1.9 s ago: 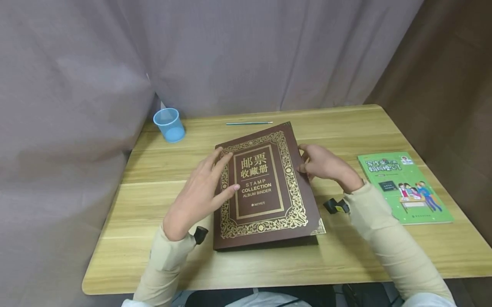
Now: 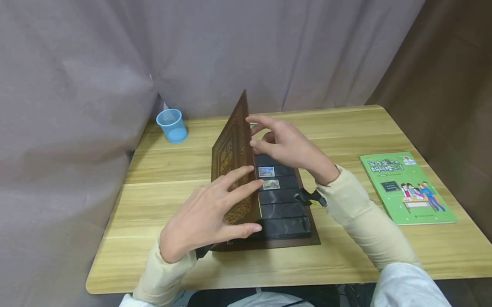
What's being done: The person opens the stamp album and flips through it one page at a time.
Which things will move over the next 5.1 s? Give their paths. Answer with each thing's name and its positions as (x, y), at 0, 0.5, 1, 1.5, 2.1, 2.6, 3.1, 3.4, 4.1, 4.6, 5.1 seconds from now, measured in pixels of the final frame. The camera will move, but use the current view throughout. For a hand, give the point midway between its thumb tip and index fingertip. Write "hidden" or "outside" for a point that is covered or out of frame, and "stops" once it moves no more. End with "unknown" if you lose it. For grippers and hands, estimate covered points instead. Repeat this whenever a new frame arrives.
brown stamp album binder: (258, 192) (256, 192) (257, 193) (256, 193) (250, 193) (246, 193) (240, 193) (235, 193) (227, 194) (221, 195) (219, 197)
left hand: (271, 204) (260, 204) (246, 203) (234, 200) (211, 199) (197, 197) (176, 196) (161, 196) (132, 201) (117, 202) (110, 206)
right hand: (256, 133) (250, 135) (271, 137) (282, 149) (285, 162) (285, 165) stops

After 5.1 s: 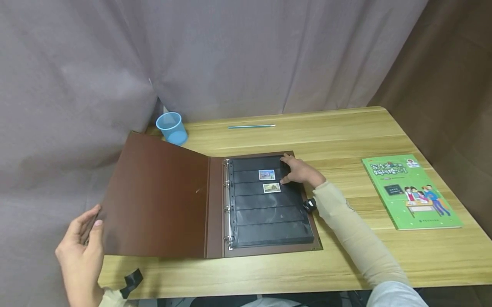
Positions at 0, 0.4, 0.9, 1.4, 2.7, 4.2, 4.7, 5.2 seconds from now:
left hand: (109, 212) (113, 215) (124, 224) (147, 229) (194, 234) (204, 236) stops

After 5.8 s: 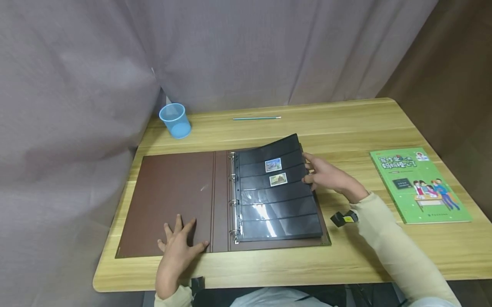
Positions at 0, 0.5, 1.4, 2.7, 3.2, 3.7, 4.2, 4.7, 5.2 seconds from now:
right hand: (311, 165) (308, 166) (286, 154) (247, 148) (233, 149) (224, 148) (244, 145) (273, 152) (290, 160)

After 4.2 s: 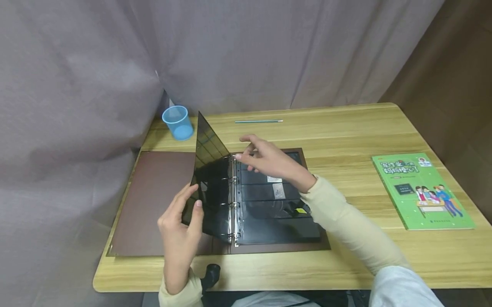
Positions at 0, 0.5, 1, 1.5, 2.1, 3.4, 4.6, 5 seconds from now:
left hand: (206, 193) (183, 195) (173, 201) (169, 205) (168, 213) (183, 224) (186, 224) (189, 224)
right hand: (246, 148) (275, 155) (291, 164) (295, 169) (296, 171) (299, 161) (315, 170) (310, 164)

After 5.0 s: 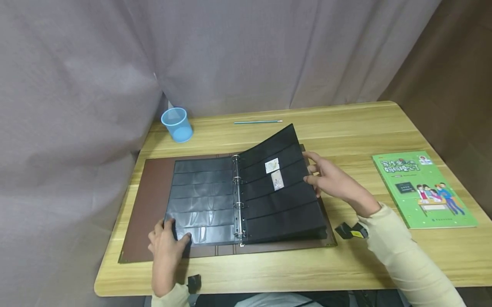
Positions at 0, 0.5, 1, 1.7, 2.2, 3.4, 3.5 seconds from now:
left hand: (190, 226) (191, 227) (191, 227) (189, 216) (204, 192) (212, 191) (208, 190)
right hand: (311, 164) (298, 157) (285, 152) (264, 146) (247, 146) (246, 146) (253, 148)

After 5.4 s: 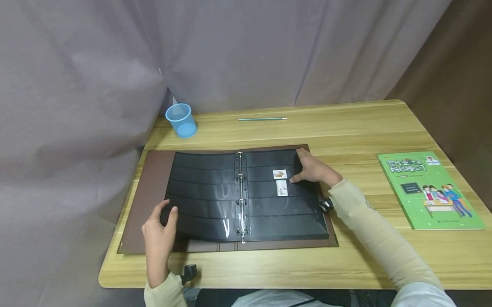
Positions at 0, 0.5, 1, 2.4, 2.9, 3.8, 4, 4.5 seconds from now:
left hand: (182, 203) (182, 205) (182, 207) (196, 215) (211, 213) (214, 217) stops

